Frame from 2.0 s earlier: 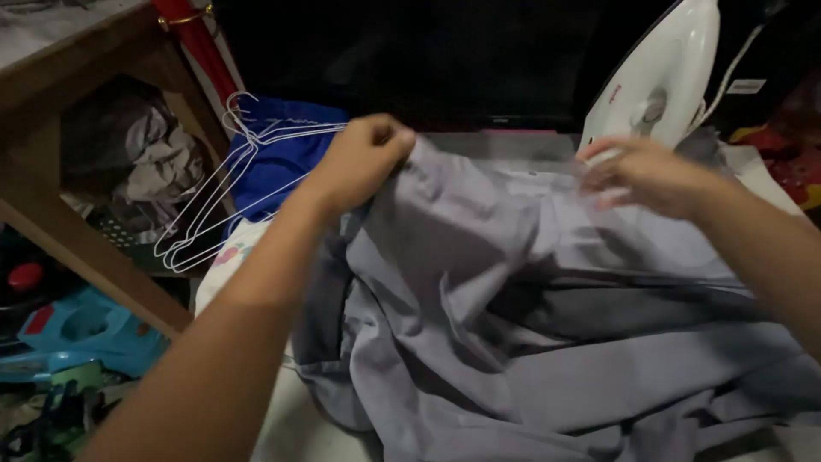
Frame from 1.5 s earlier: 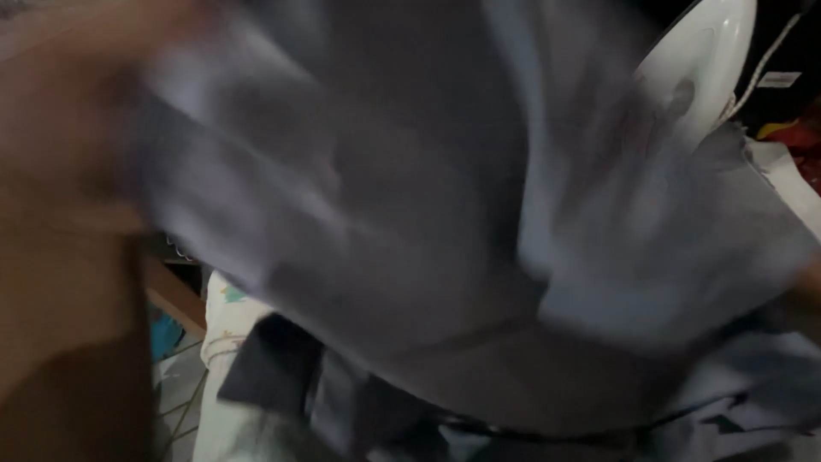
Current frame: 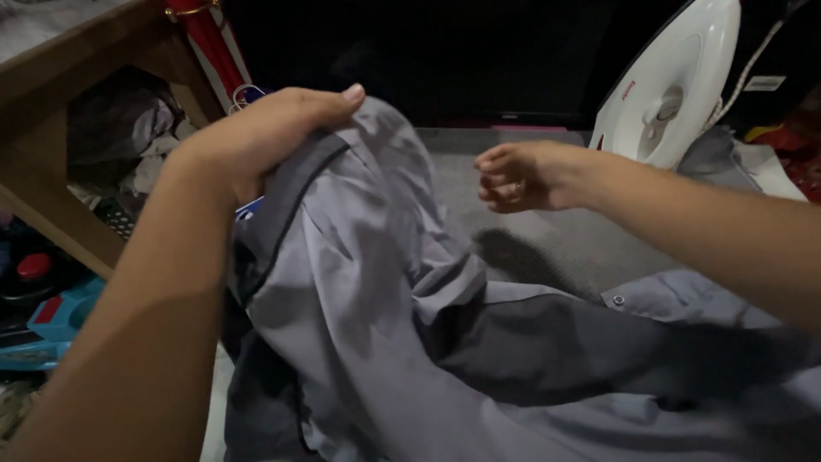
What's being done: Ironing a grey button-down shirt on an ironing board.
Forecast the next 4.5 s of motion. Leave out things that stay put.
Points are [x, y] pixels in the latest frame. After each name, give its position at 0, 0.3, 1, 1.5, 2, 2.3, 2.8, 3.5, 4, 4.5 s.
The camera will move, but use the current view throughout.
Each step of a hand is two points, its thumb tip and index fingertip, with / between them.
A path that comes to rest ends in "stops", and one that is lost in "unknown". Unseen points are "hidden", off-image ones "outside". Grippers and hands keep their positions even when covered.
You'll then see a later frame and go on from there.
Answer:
grey button-down shirt: [430, 327] [427, 323] [470, 304] [475, 316] [479, 345] [497, 348] [507, 328] [517, 333] [482, 326] [478, 323]
left hand: [360, 97]/[367, 119] [391, 100]/[407, 103] [364, 134]/[365, 130] [377, 153]/[377, 134] [357, 209]/[329, 215] [405, 194]/[390, 197] [440, 119]/[435, 127] [468, 133]/[475, 110] [433, 211]/[384, 201] [411, 200]/[375, 179]
right hand: [481, 167]/[471, 173] [427, 225]/[420, 248] [572, 42]/[560, 38] [549, 102]/[540, 93] [509, 236]/[523, 236] [519, 239]/[535, 249] [542, 200]/[535, 205] [565, 193]/[584, 176] [504, 188]/[501, 162] [516, 180]/[520, 157]

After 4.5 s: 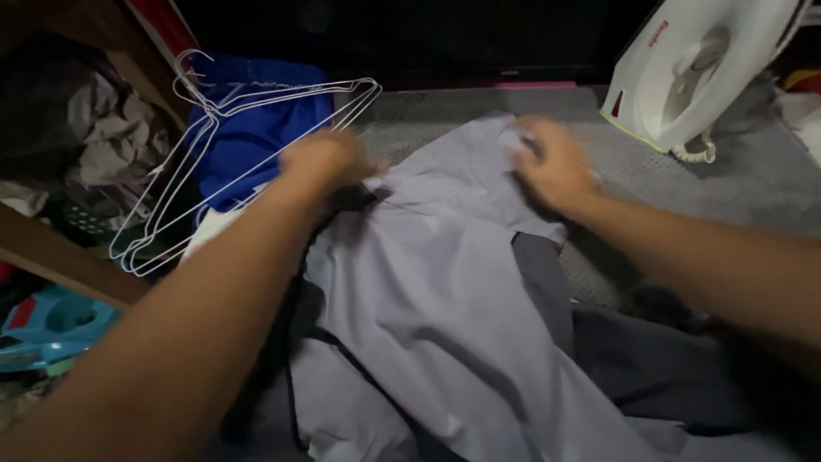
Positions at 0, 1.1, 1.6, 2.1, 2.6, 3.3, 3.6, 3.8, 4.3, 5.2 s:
grey button-down shirt: [475, 314] [497, 325] [497, 330] [477, 316] [476, 321] [463, 325] [465, 319] [471, 319] stops
white electric iron: [693, 67] [527, 119] [581, 177] [509, 156] [575, 191] [441, 185] [488, 195] [558, 209] [505, 205] [569, 144]
left hand: [393, 184]/[353, 162] [453, 233]/[404, 167] [447, 229]/[389, 160] [361, 196]/[330, 178] [353, 204]/[318, 191] [346, 203]/[317, 199] [345, 200]/[316, 198] stops
right hand: [510, 153]/[515, 126] [523, 89]/[541, 60] [544, 144]/[556, 106] [461, 107]/[484, 93] [526, 165]/[533, 149] [386, 146]/[416, 118] [435, 160]/[463, 136] [495, 173]/[517, 140] [453, 168]/[478, 134] [517, 98]/[555, 83]

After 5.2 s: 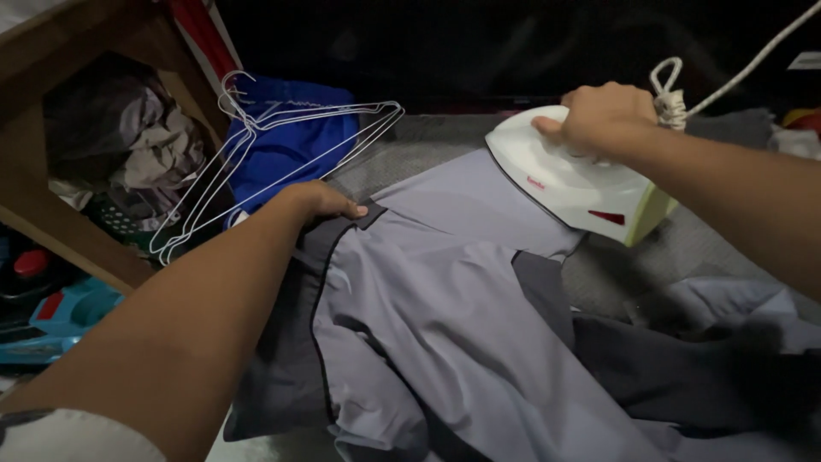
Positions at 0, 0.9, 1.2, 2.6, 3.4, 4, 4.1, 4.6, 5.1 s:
white electric iron: [580, 173] [543, 210] [496, 193] [476, 203] [469, 204] [539, 178] [555, 171] [574, 201] [510, 217]
right hand: [532, 130]/[567, 117] [493, 179]/[520, 147] [441, 161]/[470, 132] [424, 175]/[450, 148] [415, 174]/[444, 151] [488, 138]/[523, 117] [506, 132]/[543, 118] [528, 161]/[563, 136] [460, 184]/[488, 155]

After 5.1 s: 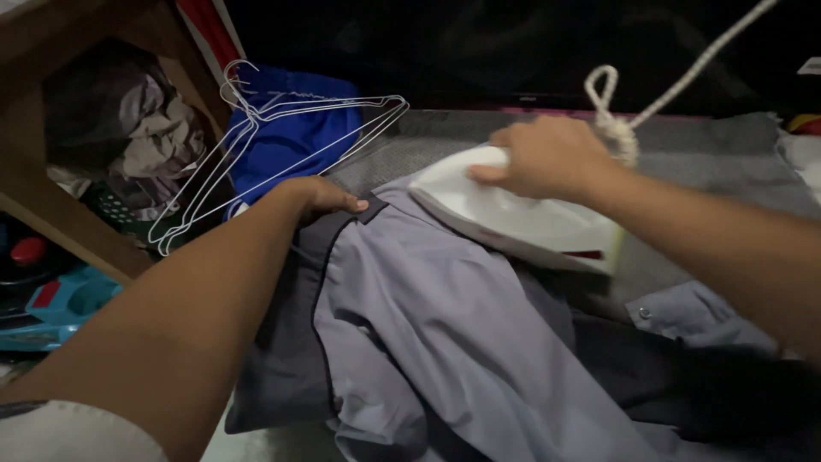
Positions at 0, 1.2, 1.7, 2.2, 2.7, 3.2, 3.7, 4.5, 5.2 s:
grey button-down shirt: [481, 334] [482, 330] [485, 329] [491, 326] [488, 325] [493, 322] [513, 312] [619, 245] [615, 225]
white electric iron: [520, 212] [491, 209] [560, 173] [667, 190] [693, 85] [668, 93] [677, 94] [692, 88] [692, 88]
left hand: [368, 209]/[347, 209] [369, 208]/[343, 205] [368, 211]/[349, 216] [372, 207]/[351, 199] [326, 209]/[306, 212] [345, 207]/[318, 215] [355, 179]/[315, 165] [533, 150]/[479, 56] outside
right hand: [469, 177]/[498, 148] [437, 175]/[468, 141] [511, 131]/[548, 114] [625, 140]/[665, 132] [700, 66]/[742, 61] [678, 101]/[733, 86] [659, 143]/[738, 119] outside [787, 10]/outside

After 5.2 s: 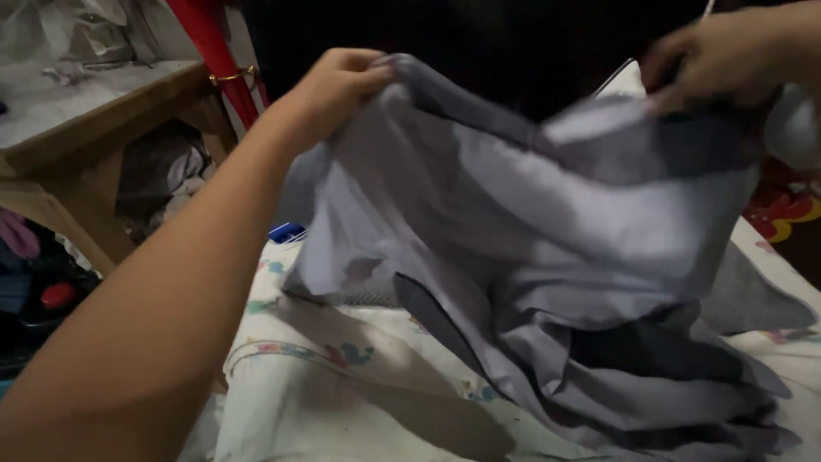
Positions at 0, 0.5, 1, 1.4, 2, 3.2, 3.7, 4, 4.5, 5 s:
grey button-down shirt: [545, 257] [568, 250] [512, 228] [483, 257] [466, 310] [480, 350] [476, 359] [478, 355] [479, 390] [485, 367]
left hand: [392, 74]/[398, 77] [410, 207]/[417, 174] [343, 31]/[353, 25] [331, 2]/[351, 22] [363, 92]/[378, 101] [395, 173]/[386, 178] [417, 186]/[401, 190] [405, 188]/[404, 198] [374, 239]/[363, 252] [371, 216]/[374, 219]
right hand: [646, 106]/[652, 68] [516, 34]/[514, 25] [547, 73]/[523, 105] [500, 176]/[487, 188] [493, 272]/[483, 265] [498, 169]/[490, 174] [493, 179]/[500, 167] [498, 166]/[506, 159] [476, 267]/[471, 251] [490, 249]/[467, 228]

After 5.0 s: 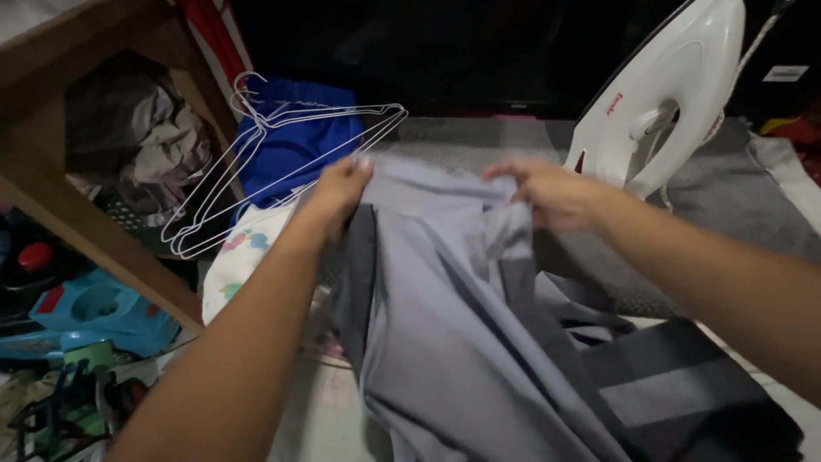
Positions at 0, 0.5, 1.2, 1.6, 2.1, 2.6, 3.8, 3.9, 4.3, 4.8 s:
grey button-down shirt: [500, 334] [502, 330] [500, 336] [498, 335] [492, 331] [482, 336] [511, 330] [508, 322] [503, 323] [499, 325]
left hand: [370, 163]/[374, 166] [392, 188]/[375, 205] [390, 249]/[364, 250] [398, 183]/[376, 194] [388, 176]/[367, 170] [438, 207]/[422, 178] [480, 170]/[461, 149] [479, 153]/[462, 132] [414, 141]/[375, 140] [387, 170]/[359, 174]
right hand: [511, 202]/[484, 177] [520, 206]/[532, 196] [532, 254]/[536, 238] [488, 190]/[485, 177] [508, 201]/[484, 178] [454, 209]/[460, 176] [508, 206]/[521, 174] [515, 211]/[517, 186] [546, 194]/[556, 182] [641, 151]/[689, 136]

